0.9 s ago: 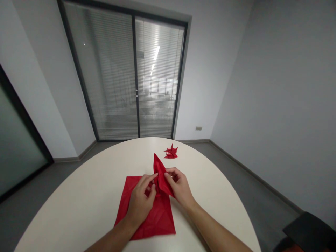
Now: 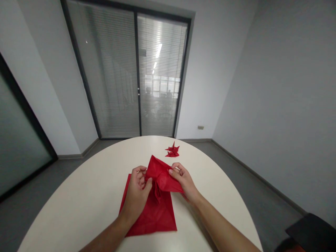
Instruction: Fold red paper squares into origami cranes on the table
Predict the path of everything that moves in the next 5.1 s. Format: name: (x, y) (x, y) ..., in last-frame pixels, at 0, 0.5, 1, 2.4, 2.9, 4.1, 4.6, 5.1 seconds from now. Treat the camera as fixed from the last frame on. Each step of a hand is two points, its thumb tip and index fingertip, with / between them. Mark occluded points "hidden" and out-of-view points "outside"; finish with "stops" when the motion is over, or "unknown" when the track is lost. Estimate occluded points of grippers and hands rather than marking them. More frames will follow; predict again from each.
red origami paper: (162, 176) (156, 171) (156, 177) (149, 174) (149, 175) (162, 183) (163, 180) (165, 184)
left hand: (152, 177)/(147, 170) (154, 174)/(153, 171) (155, 178)/(154, 188) (148, 173)/(149, 190) (145, 174)/(146, 190) (153, 197)/(158, 169) (158, 188)/(159, 180) (159, 190)/(162, 187)
right hand: (170, 170)/(173, 171) (158, 186)/(157, 170) (161, 178)/(158, 182) (160, 181)/(160, 178) (160, 185)/(161, 183) (159, 180)/(157, 184) (161, 178)/(158, 181) (159, 180)/(162, 176)

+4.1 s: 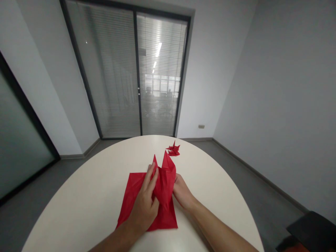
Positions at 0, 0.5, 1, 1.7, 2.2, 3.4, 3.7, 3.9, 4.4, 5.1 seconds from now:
red origami paper: (163, 181) (165, 179) (167, 182) (157, 178) (157, 176) (157, 178) (159, 177) (160, 177) (161, 174) (161, 169)
left hand: (154, 195)/(159, 168) (159, 187)/(160, 179) (160, 189)/(163, 186) (156, 180)/(157, 172) (154, 179)/(156, 180) (151, 178)/(153, 175) (146, 176)/(150, 174) (145, 178)/(150, 174) (143, 175)/(146, 171) (141, 173)/(140, 169)
right hand: (160, 179)/(158, 183) (162, 177)/(159, 179) (160, 179)/(163, 175) (167, 180)/(158, 171) (163, 179)/(164, 178) (159, 182)/(162, 179) (165, 175)/(168, 175) (165, 174)/(169, 168) (176, 164)/(171, 162) (172, 173)/(178, 155)

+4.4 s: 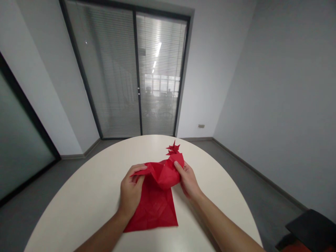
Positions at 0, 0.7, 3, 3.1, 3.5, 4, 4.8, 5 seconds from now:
red origami paper: (162, 173) (162, 168) (154, 199) stops
red origami paper: (173, 152) hidden (160, 144) (158, 146) (154, 173) (159, 173) (156, 177) (158, 176)
left hand: (144, 172)/(146, 168) (142, 170)/(141, 167) (143, 182)/(142, 166) (142, 178)/(140, 165) (152, 178)/(149, 163) (157, 175)/(154, 163) (154, 174)/(153, 175) (156, 173)/(153, 174)
right hand: (176, 161)/(171, 160) (172, 170)/(178, 153) (163, 144)/(161, 142) (162, 143)/(161, 139) (158, 170)/(158, 161) (167, 174)/(160, 177) (161, 170)/(159, 170) (164, 168)/(164, 165)

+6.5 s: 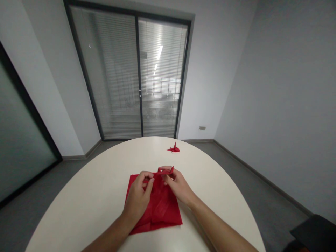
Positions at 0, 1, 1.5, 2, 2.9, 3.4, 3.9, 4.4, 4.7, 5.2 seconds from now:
red origami paper: (159, 180) (155, 180) (160, 182) (159, 184) (155, 181) (158, 180) (158, 179) (158, 178) (155, 178) (153, 176)
left hand: (152, 178)/(154, 178) (147, 183)/(155, 182) (152, 185)/(155, 175) (154, 183)/(157, 178) (158, 182)/(154, 179) (159, 184)/(155, 180) (158, 183)/(154, 179) (154, 179)/(153, 175) stops
right hand: (160, 174)/(159, 171) (159, 182)/(154, 175) (163, 175)/(165, 177) (163, 174)/(165, 169) (160, 179)/(157, 174) (166, 172)/(166, 170) (164, 173)/(165, 173) (166, 171)/(165, 171) (168, 175)/(161, 174) (162, 185)/(154, 176)

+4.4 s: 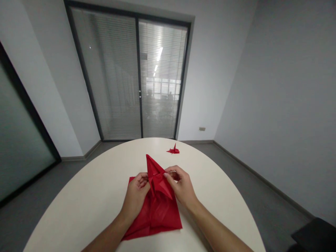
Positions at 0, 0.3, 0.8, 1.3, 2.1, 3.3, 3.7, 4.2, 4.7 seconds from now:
red origami paper: (158, 181) (155, 181) (153, 179) (160, 179) (161, 185) (161, 190) (164, 191) (161, 187) (167, 195)
left hand: (154, 181)/(152, 177) (153, 182)/(153, 179) (154, 183)/(152, 176) (156, 183)/(156, 177) (158, 185)/(159, 187) (162, 187)/(159, 188) (164, 190)/(163, 187) (154, 180)/(150, 167) (163, 191)/(165, 190)
right hand: (166, 174)/(165, 173) (168, 177)/(161, 176) (162, 187)/(154, 178) (161, 181)/(161, 182) (160, 183)/(162, 185) (161, 180)/(161, 183) (162, 181)/(166, 182) (168, 175)/(167, 173) (170, 173)/(165, 177)

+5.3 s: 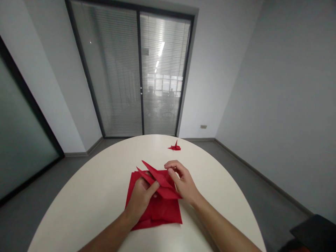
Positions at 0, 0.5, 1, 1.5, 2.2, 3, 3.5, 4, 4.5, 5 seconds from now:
red origami paper: (161, 184) (156, 179) (159, 181) (161, 184) (161, 186) (159, 186) (158, 187) (159, 178) (156, 181) (152, 193)
left hand: (163, 179)/(160, 183) (152, 172)/(135, 158) (153, 179)/(160, 170) (151, 177)/(156, 171) (158, 177)/(158, 175) (152, 171)/(152, 171) (155, 172)/(153, 176) (151, 170)/(150, 171) (144, 165)/(143, 167) (140, 173)/(138, 169)
right hand: (168, 170)/(165, 170) (165, 171)/(162, 177) (164, 177)/(163, 168) (170, 168)/(170, 162) (168, 169)/(163, 166) (167, 170)/(162, 165) (170, 176)/(166, 172) (172, 165)/(170, 165) (174, 164)/(170, 170) (166, 183)/(170, 165)

